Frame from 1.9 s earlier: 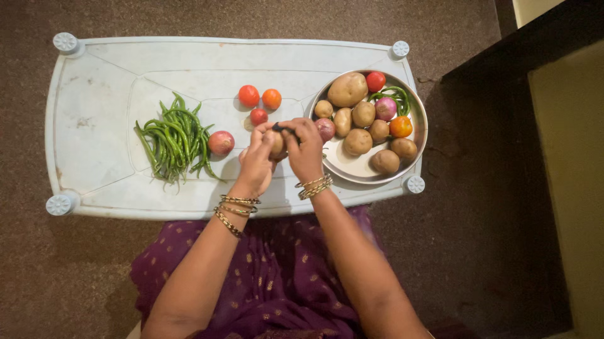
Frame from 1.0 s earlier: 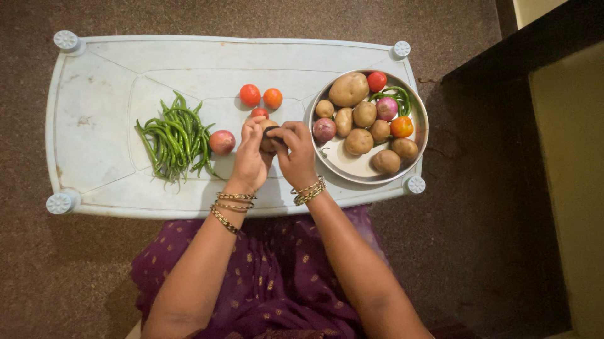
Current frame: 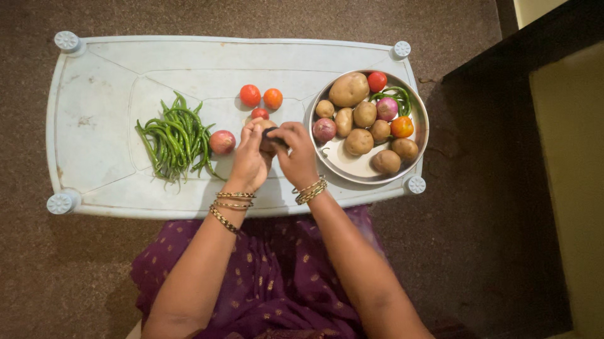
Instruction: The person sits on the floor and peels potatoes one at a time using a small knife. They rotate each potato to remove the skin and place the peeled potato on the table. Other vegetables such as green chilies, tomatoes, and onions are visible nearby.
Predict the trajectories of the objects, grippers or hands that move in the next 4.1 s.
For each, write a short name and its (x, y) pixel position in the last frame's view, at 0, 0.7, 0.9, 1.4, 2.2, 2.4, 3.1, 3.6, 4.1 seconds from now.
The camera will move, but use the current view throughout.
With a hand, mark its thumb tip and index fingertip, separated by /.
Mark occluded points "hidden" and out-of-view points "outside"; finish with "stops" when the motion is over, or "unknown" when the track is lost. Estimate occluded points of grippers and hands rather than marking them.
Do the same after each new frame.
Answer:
small brown potato: (267, 136) (271, 140) (274, 140) (268, 146) (270, 153) (287, 148) (298, 138) (291, 131) (278, 132)
small black peeling knife: (271, 135) (277, 132) (288, 128) (276, 135) (283, 156) (300, 146) (312, 137) (306, 130) (290, 124)
pale blue plastic table: (237, 125) (237, 125) (237, 125) (237, 125) (237, 125) (237, 125) (240, 102) (242, 106) (239, 119)
left hand: (256, 125)/(263, 119) (260, 126)/(267, 119) (265, 130)/(269, 122) (255, 132)/(261, 127) (252, 144)/(267, 141) (249, 153)/(262, 150) (218, 172)/(227, 177) (248, 170)/(251, 173) (267, 122)/(276, 113)
right hand: (275, 145)/(272, 134) (278, 139)/(276, 131) (289, 130)/(286, 123) (275, 139)/(275, 133) (268, 164)/(275, 142) (278, 151)/(290, 132) (294, 139)/(304, 124) (284, 136)/(295, 115) (292, 130)/(287, 114)

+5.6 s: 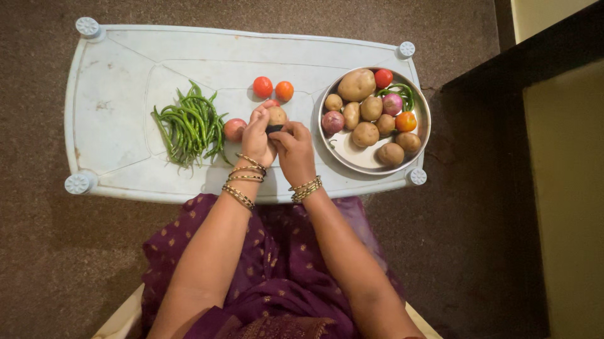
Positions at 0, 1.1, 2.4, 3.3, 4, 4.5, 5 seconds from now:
small brown potato: (276, 120) (279, 120) (280, 127) (298, 136) (281, 129) (297, 134) (285, 130)
small black peeling knife: (275, 129) (276, 133) (284, 125) (306, 124) (286, 127) (306, 123) (294, 123)
left hand: (263, 110)/(271, 104) (268, 112)/(274, 106) (271, 112)/(276, 110) (294, 125)/(299, 120) (272, 113)/(278, 110) (293, 124)/(296, 117) (275, 116)/(281, 111)
right hand: (275, 141)/(273, 136) (280, 141)/(275, 135) (285, 133)/(284, 125) (310, 123)/(307, 119) (285, 135)/(284, 128) (310, 119)/(305, 117) (293, 130)/(295, 123)

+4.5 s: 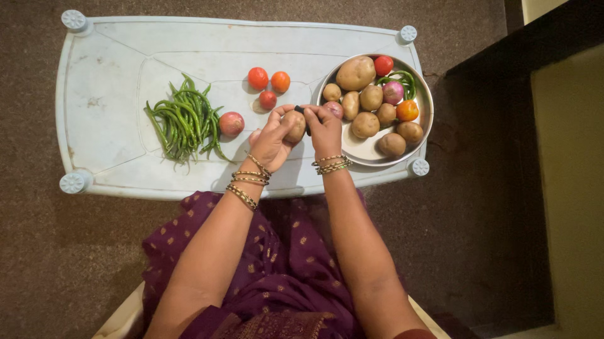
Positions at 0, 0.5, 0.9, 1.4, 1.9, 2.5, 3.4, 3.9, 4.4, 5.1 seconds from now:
small brown potato: (293, 126) (281, 122) (271, 112) (290, 126) (281, 125) (277, 117) (271, 114) (291, 127) (280, 125) (288, 128)
small black peeling knife: (302, 114) (289, 115) (272, 127) (300, 115) (284, 114) (288, 119) (273, 123) (299, 113) (284, 114) (294, 115)
left hand: (289, 116)/(292, 109) (271, 108)/(277, 103) (256, 104)/(264, 97) (283, 113)/(288, 107) (269, 109)/(279, 104) (267, 106)/(273, 100) (259, 107)/(266, 98) (284, 117)/(290, 110) (270, 110)/(276, 103) (281, 115)/(287, 107)
right hand: (306, 110)/(301, 108) (289, 122)/(291, 115) (276, 130)/(274, 125) (304, 117)/(301, 110) (284, 125)/(281, 118) (291, 124)/(289, 117) (274, 134)/(272, 127) (303, 115)/(301, 109) (284, 124)/(283, 115) (299, 116)/(297, 110)

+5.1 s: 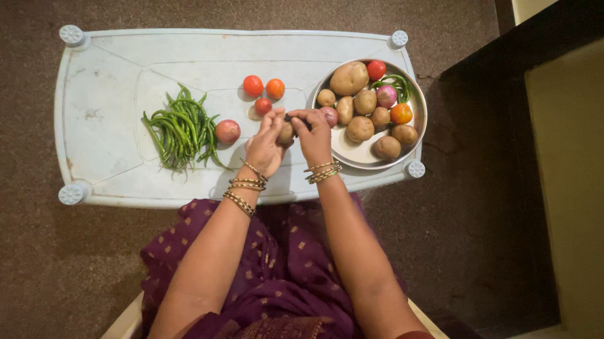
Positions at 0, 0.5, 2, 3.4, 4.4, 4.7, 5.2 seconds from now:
small brown potato: (284, 132) (281, 131) (273, 122) (269, 119) (286, 132) (272, 123) (279, 131)
small black peeling knife: (290, 119) (288, 118) (275, 124) (272, 130) (291, 118) (274, 126) (282, 122)
left hand: (277, 119)/(283, 111) (274, 117)/(278, 109) (263, 114)/(268, 105) (259, 113)/(263, 104) (283, 123)/(286, 114) (261, 114)/(266, 106) (266, 116)/(275, 109)
right hand: (294, 120)/(292, 114) (290, 122)/(289, 117) (276, 133)/(275, 127) (276, 134)/(276, 128) (294, 120)/(293, 117) (273, 135)/(273, 128) (281, 129)/(279, 123)

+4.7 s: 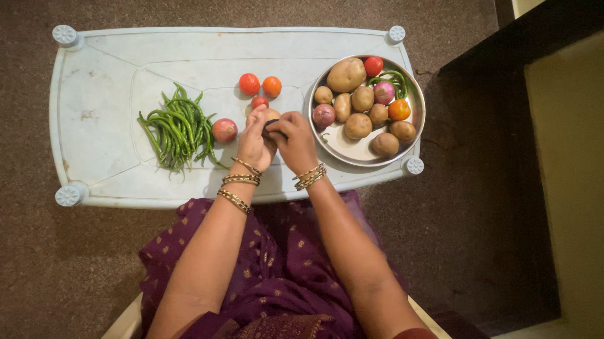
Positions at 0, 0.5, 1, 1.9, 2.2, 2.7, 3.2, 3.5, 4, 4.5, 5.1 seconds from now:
small brown potato: (271, 122) (277, 130) (287, 132) (270, 126) (279, 130) (284, 134) (273, 130) (274, 130) (272, 127) (269, 124) (280, 132)
small black peeling knife: (272, 125) (280, 121) (293, 117) (276, 122) (287, 117) (290, 118) (279, 123) (283, 122) (276, 123) (267, 130) (287, 117)
left hand: (259, 113)/(265, 105) (264, 115)/(274, 108) (288, 126)/(287, 115) (261, 114)/(264, 110) (279, 123)/(276, 117) (281, 123)/(284, 119) (262, 115)/(268, 112) (267, 117)/(270, 112) (263, 117)/(268, 111) (253, 113)/(267, 109) (272, 120)/(278, 117)
right hand: (271, 134)/(271, 127) (279, 128)/(277, 122) (296, 117)/(292, 116) (276, 128)/(275, 120) (292, 117)/(289, 116) (296, 114)/(291, 116) (279, 126)/(281, 122) (283, 123)/(285, 122) (276, 130)/(280, 125) (267, 135)/(263, 129) (292, 116)/(290, 115)

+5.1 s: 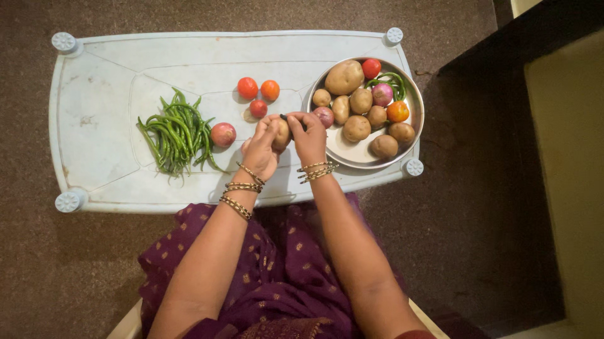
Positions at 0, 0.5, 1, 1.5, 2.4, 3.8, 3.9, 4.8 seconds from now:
small brown potato: (279, 134) (259, 123) (282, 134) (274, 133) (281, 134) (282, 135) (283, 131) (309, 129)
small black peeling knife: (286, 119) (261, 131) (288, 118) (277, 120) (287, 120) (285, 116) (275, 128) (296, 131)
left hand: (271, 121)/(277, 119) (244, 113)/(259, 111) (272, 121)/(279, 118) (264, 119)/(269, 115) (281, 126)/(282, 117) (275, 123)/(276, 114) (282, 129)/(280, 112) outside
right hand: (291, 118)/(289, 116) (263, 143)/(261, 136) (293, 121)/(289, 114) (280, 130)/(278, 122) (291, 121)/(288, 116) (285, 119)/(282, 112) (292, 117)/(284, 117) (317, 112)/(315, 113)

